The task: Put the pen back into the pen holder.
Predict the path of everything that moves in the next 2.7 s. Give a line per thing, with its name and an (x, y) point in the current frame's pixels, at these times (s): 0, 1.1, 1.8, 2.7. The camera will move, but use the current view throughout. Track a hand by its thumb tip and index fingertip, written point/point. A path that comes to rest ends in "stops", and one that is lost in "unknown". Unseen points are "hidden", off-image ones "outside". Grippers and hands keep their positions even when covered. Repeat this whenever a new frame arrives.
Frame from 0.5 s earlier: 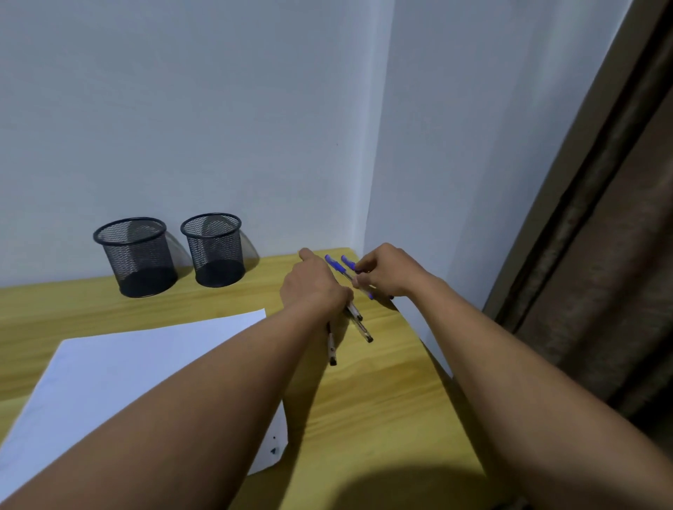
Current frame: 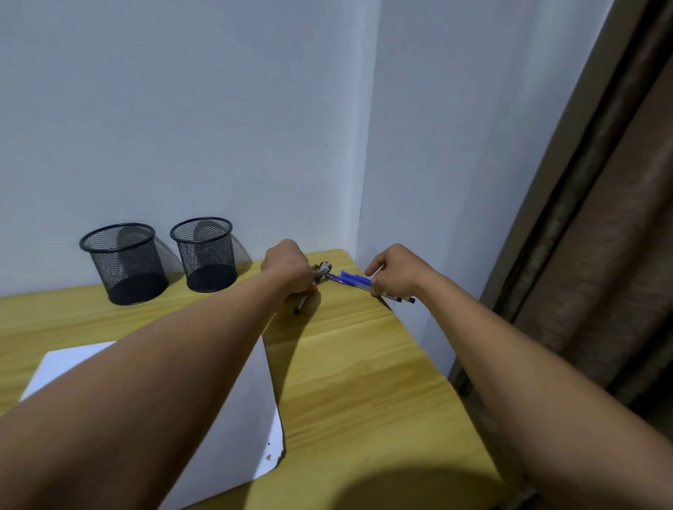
bunch of black pens: (312, 284) (293, 225) (95, 148) (107, 205)
bunch of blue pens: (370, 286) (378, 244) (211, 162) (200, 191)
left hand: (319, 288)/(305, 270) (304, 225)/(305, 217) (109, 140)/(98, 128) (114, 200)/(108, 191)
right hand: (375, 293)/(365, 278) (384, 260)/(370, 245) (208, 181)/(207, 163) (192, 208)/(192, 193)

